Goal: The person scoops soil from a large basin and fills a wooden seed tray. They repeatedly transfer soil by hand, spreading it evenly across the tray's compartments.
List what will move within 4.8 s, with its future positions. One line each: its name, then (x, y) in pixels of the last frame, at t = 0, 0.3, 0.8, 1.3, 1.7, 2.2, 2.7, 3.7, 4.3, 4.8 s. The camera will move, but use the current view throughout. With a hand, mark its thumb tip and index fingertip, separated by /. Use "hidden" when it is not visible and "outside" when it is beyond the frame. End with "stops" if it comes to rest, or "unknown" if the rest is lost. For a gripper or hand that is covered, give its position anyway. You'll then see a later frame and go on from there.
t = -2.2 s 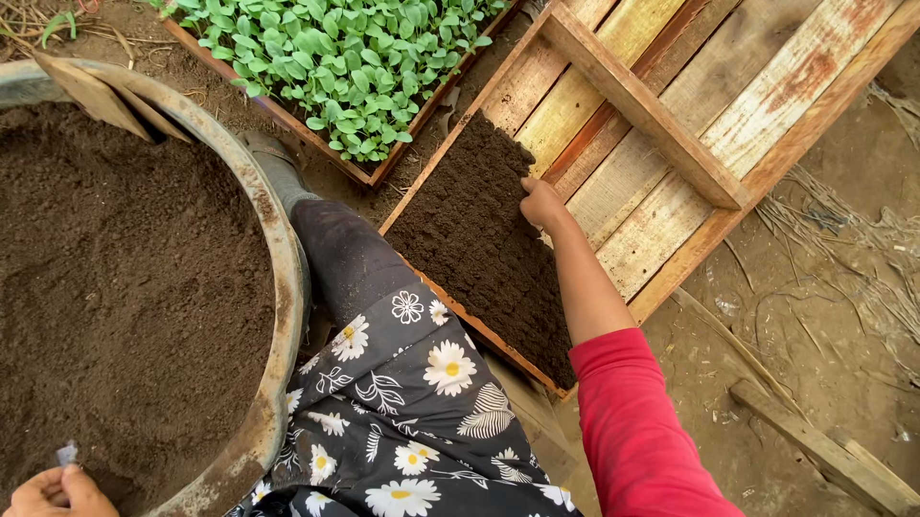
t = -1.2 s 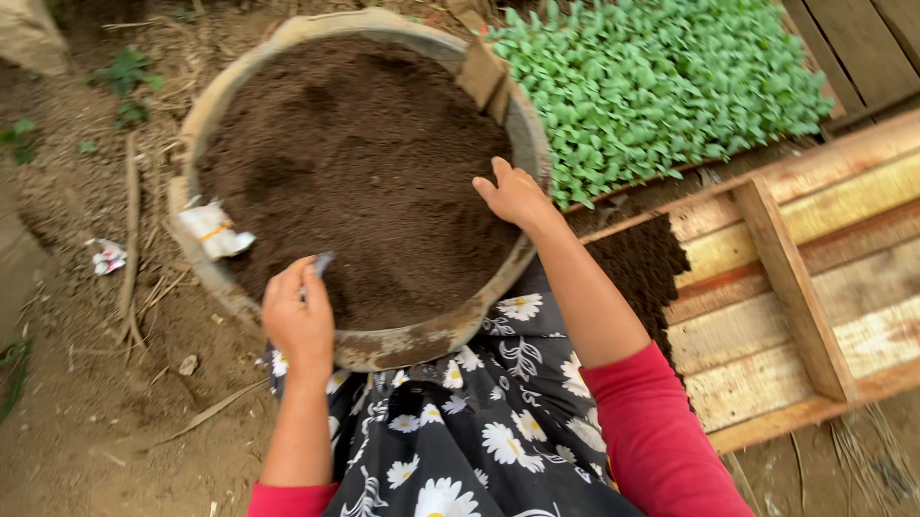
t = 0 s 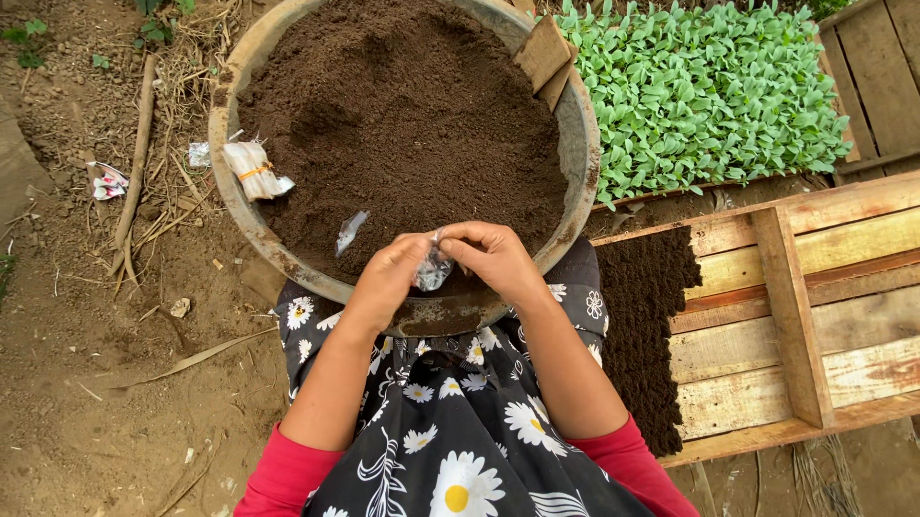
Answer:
small plastic seedling bag: (433, 267) (440, 259) (405, 217) (426, 229) (411, 236) (403, 227) (412, 233) (729, 266) (699, 295) (701, 289)
left hand: (424, 235)/(445, 234) (432, 240)/(428, 240) (419, 231)/(418, 228) (440, 239)/(437, 234) (399, 210)/(416, 219) (382, 210)/(404, 207) (399, 208)/(418, 217) (382, 218)/(375, 202) (319, 229)/(305, 228) (335, 228)/(323, 230)
right hand: (442, 242)/(433, 233) (462, 170)/(446, 183) (446, 166)/(441, 168) (435, 215)/(428, 196) (438, 191)/(434, 189) (439, 222)/(425, 195) (418, 230)/(404, 219) (720, 275)/(716, 262) (705, 311)/(702, 290) (709, 307)/(708, 285)

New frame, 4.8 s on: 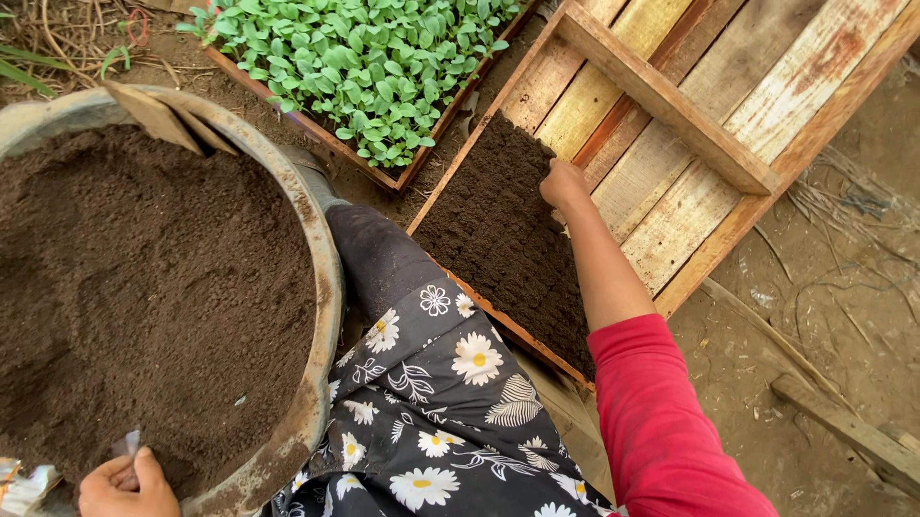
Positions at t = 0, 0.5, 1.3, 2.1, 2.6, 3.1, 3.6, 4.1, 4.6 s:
small plastic seedling bag: (129, 449) (124, 453) (122, 470) (150, 469) (72, 474) (135, 444) (117, 465) (135, 462) (118, 480)
left hand: (136, 451)/(127, 462) (94, 478)/(90, 460) (126, 472)/(136, 461) (110, 471)/(121, 469) (99, 478)/(97, 466) (160, 443)/(149, 438) (71, 481)/(71, 446) (77, 469)/(127, 438) (89, 461)/(146, 419)
right hand: (559, 190)/(550, 162) (311, 221)/(305, 188) (111, 464)/(143, 465) (89, 330)/(124, 316) (100, 367)/(131, 335) (32, 448)/(36, 457) (84, 461)/(104, 454) (180, 422)/(161, 392) (93, 499)/(41, 495)

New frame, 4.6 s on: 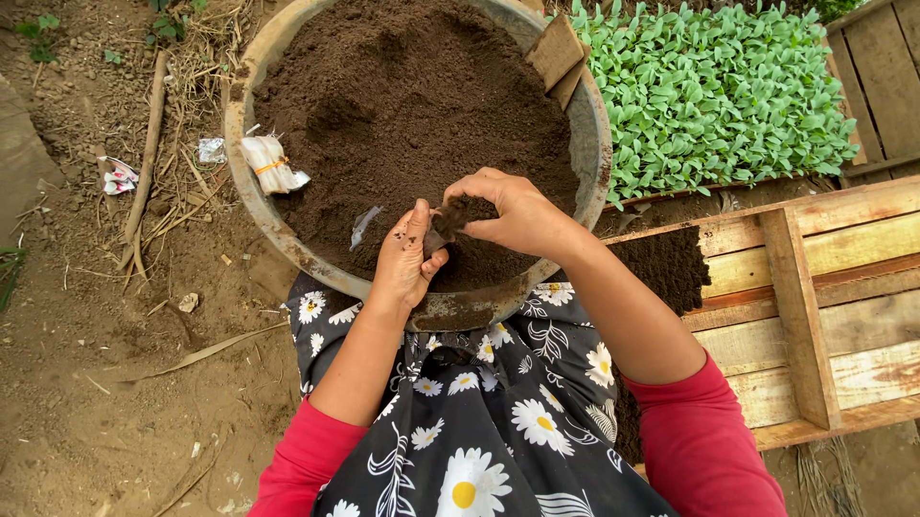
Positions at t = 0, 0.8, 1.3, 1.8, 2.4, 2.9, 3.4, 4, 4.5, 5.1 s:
small plastic seedling bag: (438, 230) (448, 234) (500, 258) (755, 264) (715, 290) (714, 288) hidden hidden hidden hidden
small plastic seedling bag: hidden hidden hidden (379, 220) (342, 218) (346, 215) (361, 214) (383, 213) (416, 237) (396, 246)
left hand: (422, 204)/(440, 211) (434, 202)/(453, 218) (468, 213)/(509, 247) (387, 214)/(382, 197) (348, 222)/(339, 213) (342, 221)/(339, 215) (353, 221)/(351, 215) (361, 204)/(375, 193) (406, 222)/(415, 252) (394, 221)/(412, 217)
right hand: (462, 227)/(440, 197) (461, 228)/(444, 214) (511, 273)/(493, 241) (744, 271)/(741, 266) (719, 301)/(716, 283) (724, 311)/(720, 283) (676, 199)/(671, 186) (453, 223)/(446, 195) (422, 205)/(423, 227) (415, 208)/(398, 203)

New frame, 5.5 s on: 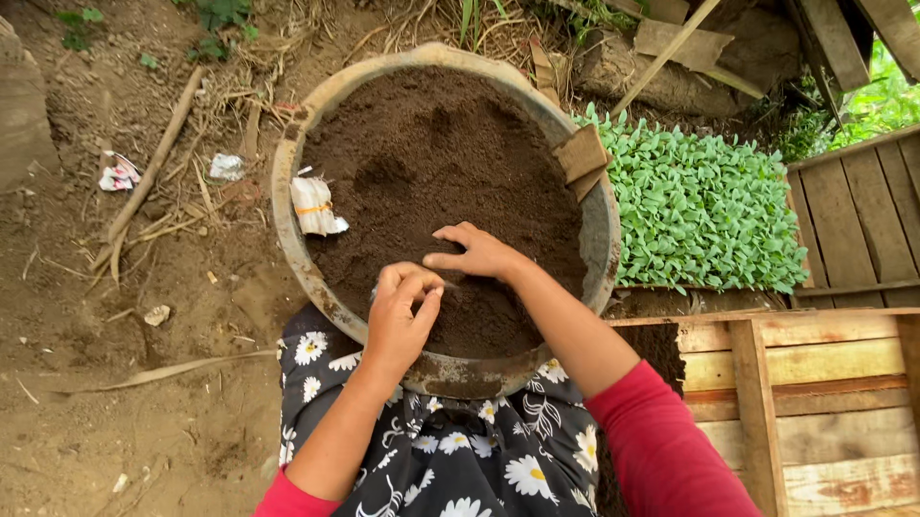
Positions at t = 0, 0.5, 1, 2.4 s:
small plastic seedling bag: (436, 284) (454, 280) (470, 296) (470, 300)
left hand: (436, 287)/(441, 282) (471, 294)/(468, 293) (447, 277)/(456, 267) (453, 267)/(465, 285)
right hand: (430, 251)/(437, 234) (490, 218)/(481, 229) (481, 280)/(469, 280) (496, 300)/(481, 276)

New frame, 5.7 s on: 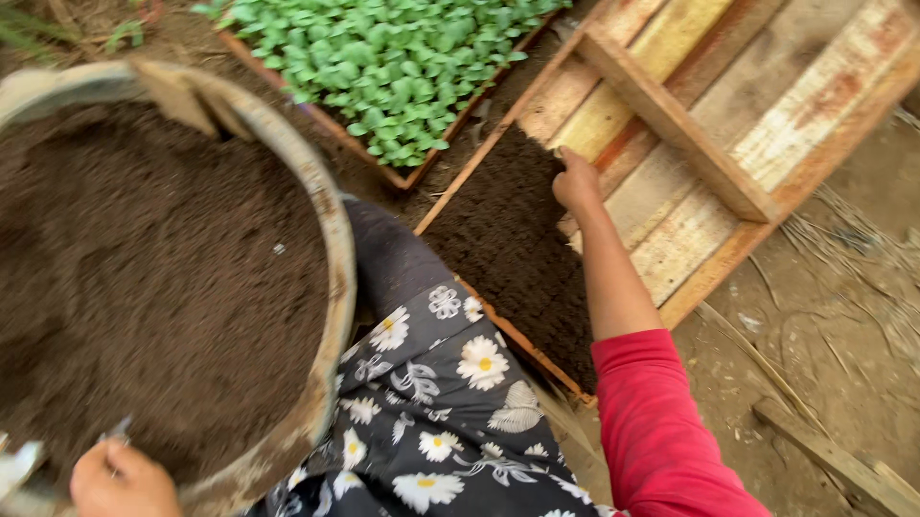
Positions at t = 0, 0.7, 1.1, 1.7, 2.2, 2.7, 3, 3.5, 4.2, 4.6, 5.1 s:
small plastic seedling bag: (118, 431) (55, 474) (40, 481) (39, 497) (153, 474) (184, 437) (186, 436) (150, 466) (165, 460) (153, 457) (74, 467)
left hand: (109, 443)/(104, 444) (49, 488)/(51, 475) (26, 499)/(45, 476) (9, 516)/(43, 487) (137, 467)/(132, 443) (190, 425)/(208, 433) (190, 424)/(211, 430) (134, 455)/(152, 426) (105, 459)/(165, 423) (119, 456)/(136, 444) (101, 470)/(101, 464)
right hand: (570, 177)/(561, 149) (201, 444)/(136, 405) (41, 420)/(63, 388) (145, 397)/(152, 366) (135, 465)/(144, 470) (150, 426)/(173, 440) (148, 425)/(168, 434) (131, 463)/(117, 463) (152, 436)/(139, 427) (106, 409)/(118, 418) (62, 389)/(138, 323)

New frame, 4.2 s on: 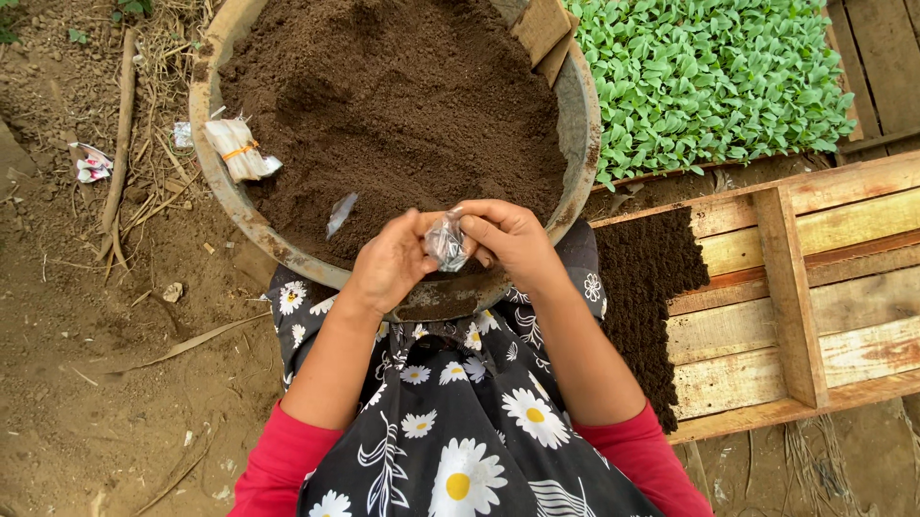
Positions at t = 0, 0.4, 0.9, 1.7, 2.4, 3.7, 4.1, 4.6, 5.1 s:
small plastic seedling bag: (447, 243) (446, 235) (414, 201) (423, 225) (408, 217) (681, 240) (719, 302) (683, 301) (680, 298)
small plastic seedling bag: hidden hidden hidden hidden hidden (377, 217) (334, 199) (319, 198) (341, 199)
left hand: (419, 212)/(457, 220) (433, 217)/(441, 218) (429, 215)/(428, 212) (396, 205)/(426, 198) (385, 190)/(404, 196) (386, 200)/(386, 184) (334, 202)/(328, 197) (320, 209)/(310, 211) (334, 214)/(332, 216)
right hand: (465, 220)/(454, 208) (466, 180)/(443, 193) (454, 148)/(469, 147) (430, 203)/(417, 194) (427, 211)/(405, 184) (674, 250)/(666, 228) (711, 306)/(712, 303) (688, 323)/(682, 294) (683, 312)/(685, 293)

